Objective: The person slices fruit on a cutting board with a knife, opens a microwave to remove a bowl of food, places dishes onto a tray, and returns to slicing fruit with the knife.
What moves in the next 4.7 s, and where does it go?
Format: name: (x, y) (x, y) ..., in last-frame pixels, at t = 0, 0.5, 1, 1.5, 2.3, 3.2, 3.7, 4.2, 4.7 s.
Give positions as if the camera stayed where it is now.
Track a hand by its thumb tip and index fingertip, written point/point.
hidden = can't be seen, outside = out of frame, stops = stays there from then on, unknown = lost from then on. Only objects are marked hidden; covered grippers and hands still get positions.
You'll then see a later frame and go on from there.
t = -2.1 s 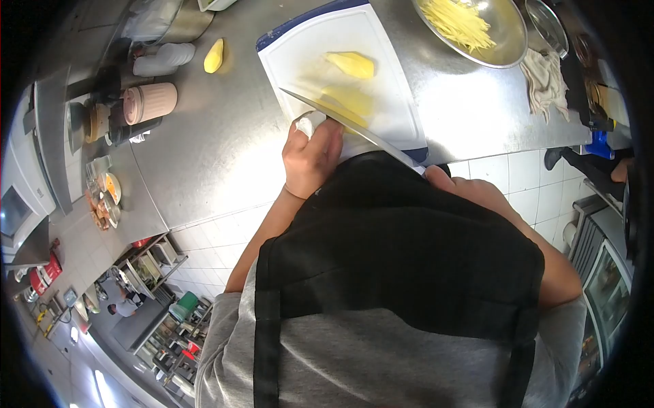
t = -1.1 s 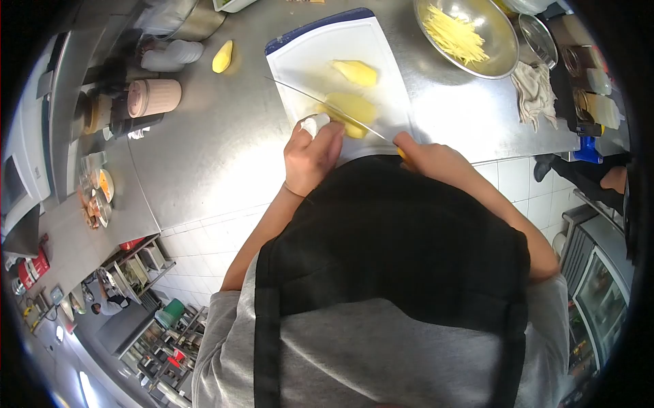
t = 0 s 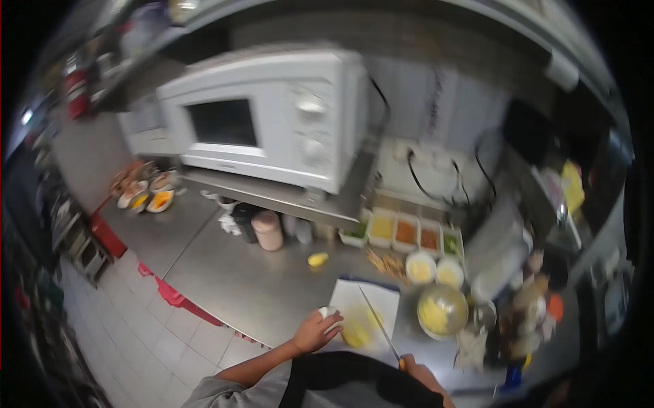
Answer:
chef's knife with orange handle: (384, 330) (351, 343) (337, 370) (297, 363) (260, 327) (228, 312) (212, 315) outside outside
left hand: (340, 329)/(341, 319) outside outside outside (188, 395)/(190, 391) (198, 312)/(203, 310) (195, 321)/(200, 319) (206, 363)/(211, 358) (331, 337)/(339, 334)
right hand: (395, 374)/(399, 361) (376, 379)/(373, 361) (360, 403)/(358, 379) (314, 396)/(315, 375) (267, 361)/(272, 342) (215, 341)/(227, 332) (200, 349)/(209, 336) outside outside

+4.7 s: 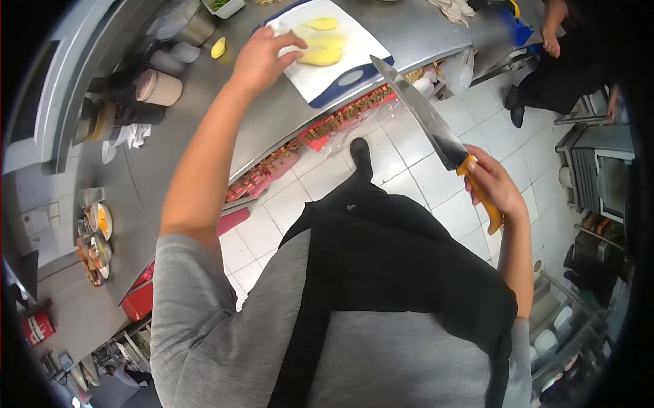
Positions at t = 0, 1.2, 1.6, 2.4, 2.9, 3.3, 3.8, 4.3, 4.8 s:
chef's knife with orange handle: (437, 136) (414, 66) (424, 62) (408, 35) (395, 26) (340, 24) (327, 36) (326, 43) (324, 42)
bunch of thin yellow fruit slices: (324, 43) (323, 26) (317, 25) stops
left hand: (295, 55)/(300, 45) (309, 26)/(308, 21) (307, 25)/(305, 15) (288, 40)/(283, 26) (283, 64)/(274, 56) (320, 69)/(318, 56) (312, 53)/(312, 43) (320, 54)/(322, 43) (319, 56)/(323, 40)
right hand: (470, 161)/(458, 151) (458, 77)/(448, 74) (466, 85)/(456, 74) (459, 61)/(444, 51) (443, 39)/(430, 30) (391, 31)/(378, 23) (380, 40)/(366, 31) (380, 49)/(368, 42) (380, 51)/(375, 49)

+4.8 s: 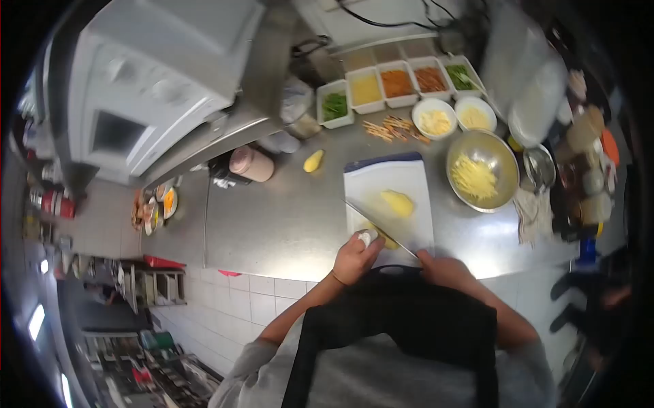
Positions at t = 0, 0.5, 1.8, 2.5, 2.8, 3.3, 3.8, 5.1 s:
chef's knife with orange handle: (388, 235) (382, 236) (389, 232) (391, 235) (409, 239) (417, 244) (412, 240) (404, 225)
left hand: (375, 249)/(384, 240) (376, 257)/(379, 248) (374, 250)/(381, 242) (380, 251)/(381, 245) (379, 252)/(381, 241) (378, 251)/(382, 243) (374, 250)/(381, 243) (393, 272)/(381, 240)
right hand: (423, 272)/(423, 262) (416, 264)/(423, 258) (422, 273)/(422, 255) (423, 270)/(421, 252) (436, 277)/(440, 259) (446, 283)/(447, 266) (437, 285)/(442, 267) (428, 272)/(426, 248)

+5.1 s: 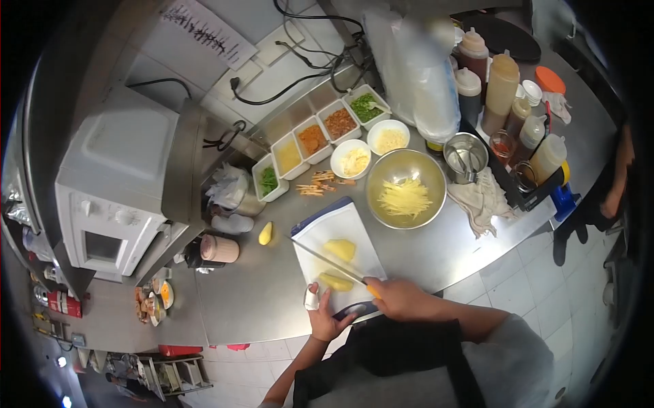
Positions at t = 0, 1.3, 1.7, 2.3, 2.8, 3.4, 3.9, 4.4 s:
chef's knife with orange handle: (340, 268) (340, 333) (371, 310) (399, 270) (388, 269) (345, 297) (356, 293) (358, 294)
left hand: (354, 310)/(328, 287) (264, 378)/(264, 375) (376, 359)/(375, 357) (536, 251)/(536, 247) (324, 322)/(322, 316) (332, 292)/(332, 286) stops
right hand: (377, 302)/(370, 281) (373, 366)/(369, 347) (417, 330)/(405, 316) (453, 292)/(449, 286) (442, 294)/(428, 275) (386, 336)/(378, 315) (399, 326)/(391, 305) (403, 333)/(395, 305)

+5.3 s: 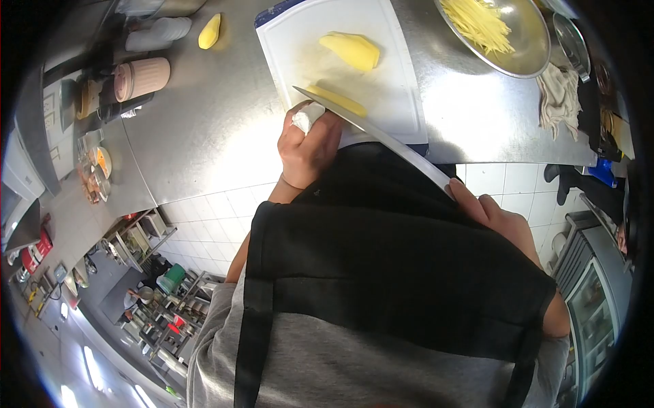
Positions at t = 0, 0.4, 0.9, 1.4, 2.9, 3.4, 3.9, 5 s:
chef's knife with orange handle: (390, 142) (389, 139) (390, 140) (379, 132) (337, 98) (333, 96) (335, 93) (345, 99)
left hand: (335, 121)/(339, 111) (334, 121)/(339, 112) (337, 121)/(338, 112) (334, 121)/(337, 113) (342, 119)/(340, 108) (339, 123)/(337, 110) (342, 126)/(334, 102) (326, 121)/(294, 97)
right hand: (461, 237)/(455, 186) (464, 235)/(455, 184) (457, 234)/(453, 181) (449, 217)/(438, 172) (400, 140)/(392, 122) (399, 136)/(393, 124) (404, 140)/(396, 119) (400, 149)/(396, 121)

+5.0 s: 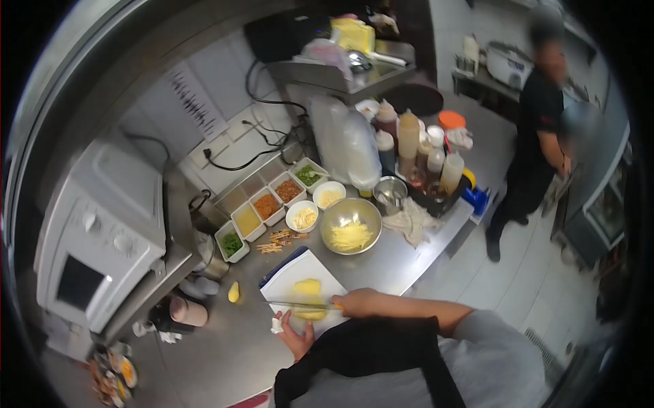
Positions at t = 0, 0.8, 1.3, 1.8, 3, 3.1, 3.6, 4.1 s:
chef's knife with orange handle: (310, 305) (309, 303) (309, 301) (305, 297) (326, 304) (326, 304) (330, 299) (326, 298)
left hand: (307, 322)/(287, 312) (311, 322)/(291, 311) (312, 323)/(292, 312) (304, 329)/(302, 322) (315, 333)/(300, 321) (316, 334)/(300, 321) (316, 333)/(306, 321) (316, 333)/(306, 322)
right hand: (345, 315)/(338, 305) (347, 310)/(341, 303) (345, 307)/(339, 303) (344, 303)/(333, 293) (366, 315)/(362, 305) (367, 318)/(362, 307) (371, 313)/(365, 303) (368, 312)/(361, 301)

